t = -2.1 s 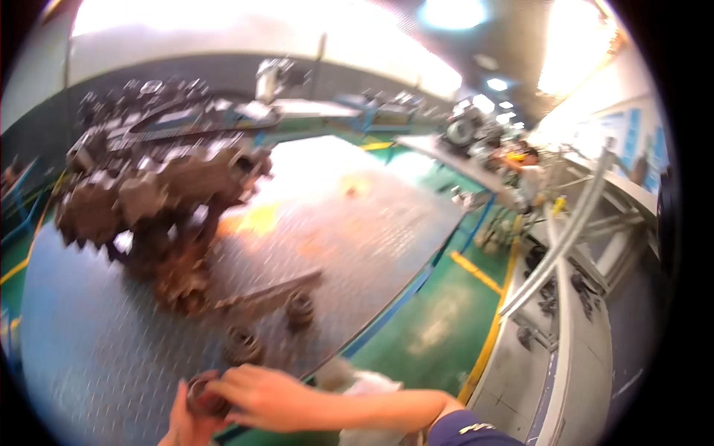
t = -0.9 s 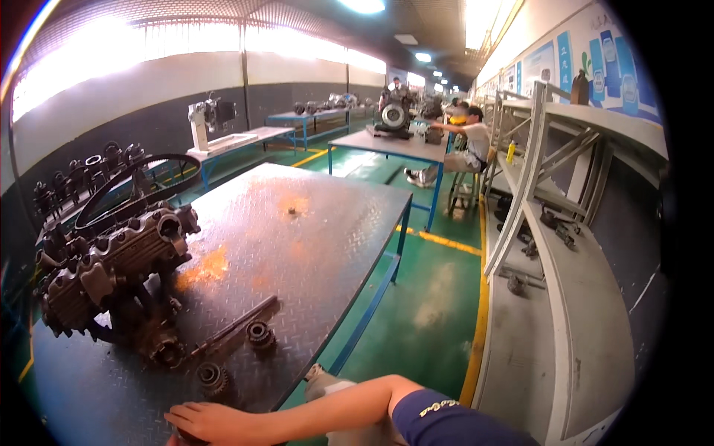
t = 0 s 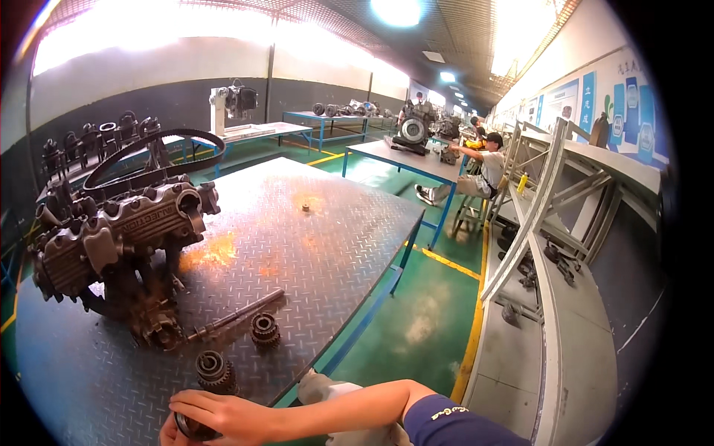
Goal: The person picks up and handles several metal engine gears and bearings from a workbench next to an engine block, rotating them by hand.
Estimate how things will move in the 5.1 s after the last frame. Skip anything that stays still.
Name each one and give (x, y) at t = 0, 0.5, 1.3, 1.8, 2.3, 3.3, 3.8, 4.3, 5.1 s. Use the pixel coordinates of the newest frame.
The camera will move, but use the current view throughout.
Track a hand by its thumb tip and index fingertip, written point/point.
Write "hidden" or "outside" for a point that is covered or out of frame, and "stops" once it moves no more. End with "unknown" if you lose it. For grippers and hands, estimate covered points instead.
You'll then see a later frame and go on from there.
grooved steel synchronizer sleeve: (196, 425) (207, 426) (196, 424) (201, 419) (204, 432) (212, 426) stops
left hand: (183, 423)/(185, 405) (195, 426)/(201, 409) (175, 426)/(182, 407) (184, 431)/(176, 403) (203, 441)/(182, 415) outside/(195, 425) outside/(198, 426) outside/(192, 427) outside/(193, 430)
right hand: (206, 443)/(173, 406) (216, 443)/(180, 404) outside/(176, 406) (212, 440)/(181, 395) outside/(186, 405) (221, 442)/(190, 404) (223, 445)/(190, 405) outside/(190, 406) (226, 445)/(194, 408)

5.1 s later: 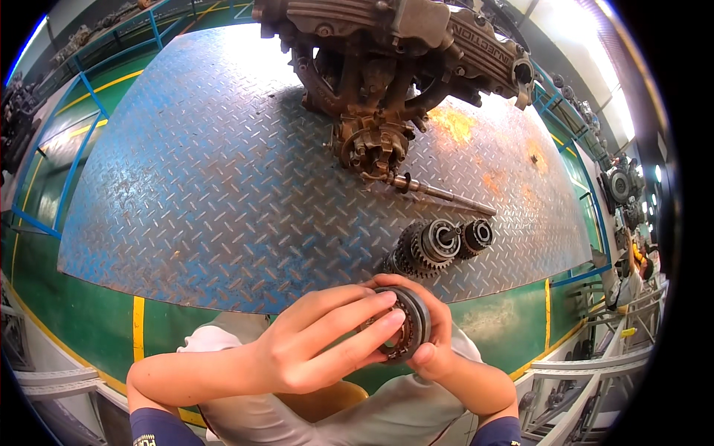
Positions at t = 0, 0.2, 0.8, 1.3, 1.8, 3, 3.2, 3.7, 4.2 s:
right hand: (420, 359)/(379, 272) (420, 359)/(379, 273) (416, 353)/(377, 271) (412, 351)/(378, 270) (411, 347)/(377, 268) (415, 342)/(375, 265) (416, 341)/(374, 266) (428, 338)/(374, 269) (425, 340)/(373, 270)

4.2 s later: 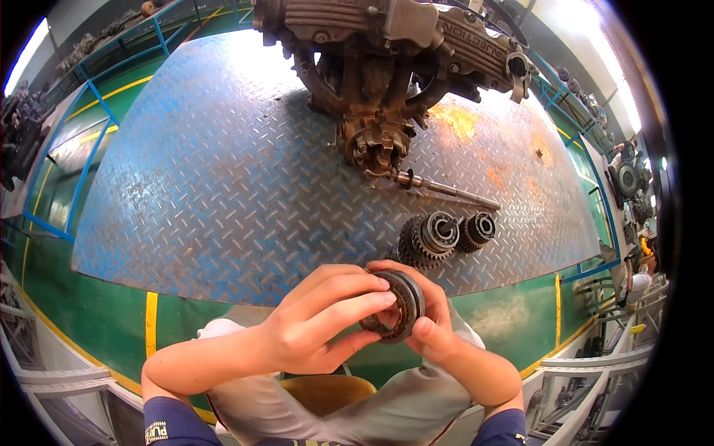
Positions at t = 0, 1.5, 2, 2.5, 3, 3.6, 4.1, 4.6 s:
grooved steel synchronizer sleeve: (399, 306) (396, 306) (401, 301) (401, 303) (398, 302) (399, 300) (403, 294) (403, 290)
dark bronze toothed ring: (388, 309) (386, 310) (384, 307) (386, 308) (382, 306) (380, 307) (379, 298) (374, 296)
left hand: (379, 336)/(390, 301) (368, 331)/(382, 300) (370, 327)/(383, 295) (364, 327)/(392, 294) (365, 328)/(388, 298) (371, 330)/(388, 291) (370, 327)/(391, 282) (371, 320)/(380, 278)
right hand: (423, 327)/(375, 262) (412, 325)/(369, 263) (417, 320)/(375, 256) (411, 326)/(379, 256) (403, 327)/(379, 256) (406, 324)/(381, 254) (411, 315)/(387, 248) (415, 314)/(389, 246)

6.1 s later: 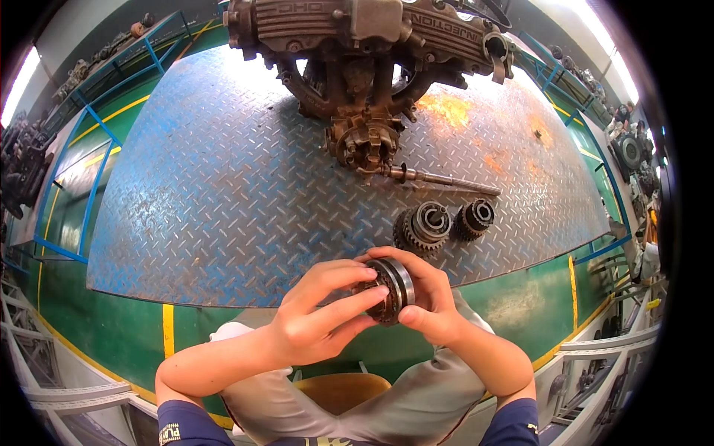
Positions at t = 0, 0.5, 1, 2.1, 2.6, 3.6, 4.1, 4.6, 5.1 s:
grooved steel synchronizer sleeve: (392, 290) (393, 291) (395, 295) (400, 300) (401, 298) (394, 300) (375, 292) (364, 292) (366, 292)
dark bronze toothed ring: (377, 295) (377, 297) (379, 300) (384, 305) (384, 304) (380, 306) (360, 296) (348, 300) (351, 300)
left hand: (369, 317)/(385, 291) (370, 318)/(388, 296) (363, 317)/(388, 303) (366, 319)/(389, 306) (369, 323)/(390, 310) (372, 323)/(382, 301) (355, 321)/(367, 300) (342, 316)/(351, 296) (346, 315)/(352, 299)
right hand: (398, 315)/(373, 247) (399, 320)/(372, 250) (401, 324)/(372, 252) (407, 334)/(375, 256) (406, 332)/(376, 255) (399, 333)/(370, 257) (376, 319)/(357, 253) (375, 313)/(347, 252) (379, 319)/(351, 257)

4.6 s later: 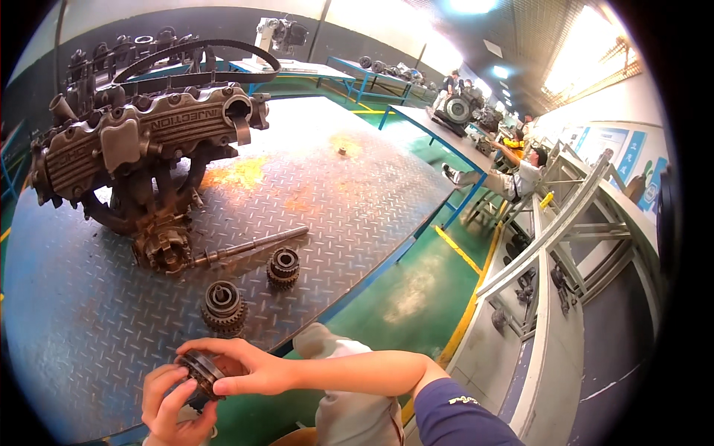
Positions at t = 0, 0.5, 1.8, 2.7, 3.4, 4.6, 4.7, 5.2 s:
grooved steel synchronizer sleeve: (204, 377) (204, 377) (206, 372) (218, 381) (230, 375) (236, 341) (260, 315) (327, 254)
dark bronze toothed ring: (195, 388) (196, 387) (194, 380) (214, 389) (225, 383) (188, 363) (188, 363) (187, 357)
left hand: (206, 401)/(191, 385) (208, 399)/(193, 386) (202, 397)/(189, 385) (223, 405)/(204, 388) (227, 408)/(211, 380) (196, 387)/(175, 343) (195, 385)/(174, 339) (196, 377)/(186, 345)
right hand: (215, 391)/(177, 350) (218, 395)/(180, 354) (216, 386)/(178, 342) (236, 405)/(191, 356) (242, 406)/(204, 346) (235, 373)/(226, 309) (253, 347)/(253, 278) (320, 265)/(327, 236)

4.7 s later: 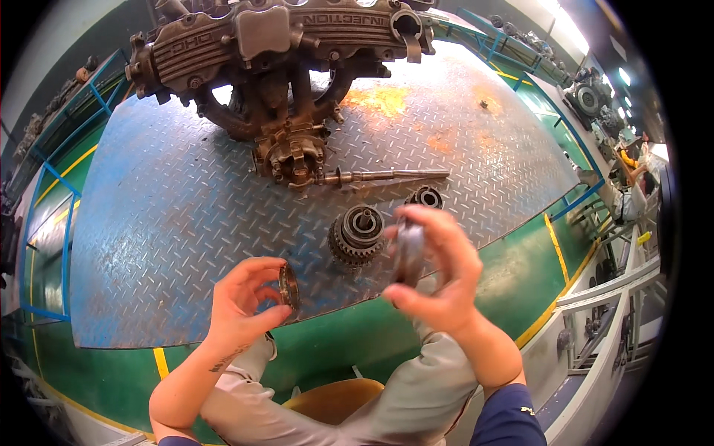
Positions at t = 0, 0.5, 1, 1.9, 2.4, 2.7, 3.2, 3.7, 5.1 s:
grooved steel synchronizer sleeve: (408, 255) (461, 205) (447, 217) (450, 220) stops
dark bronze toothed ring: (289, 289) (287, 280) (273, 276) hidden hidden hidden (280, 277) stops
small ball bearing: (428, 198) (428, 198) (428, 198) (431, 200) (475, 190) (481, 201) (483, 206) (453, 189) (456, 218)
left hand: (289, 314)/(282, 260) (289, 304)/(291, 267) (275, 292)/(274, 264) (318, 275)/(310, 219) (329, 285)/(321, 227) (316, 285)/(307, 228) (309, 289)/(301, 235) (291, 299)/(280, 246) unknown
right hand: (383, 290)/(408, 209) (450, 214)/(464, 185) (439, 227)/(451, 198) (405, 217)/(422, 184) (450, 195)/(470, 180) (461, 205)/(480, 195) (465, 192)/(481, 177) (438, 200)/(448, 182) (454, 228)/(457, 216)

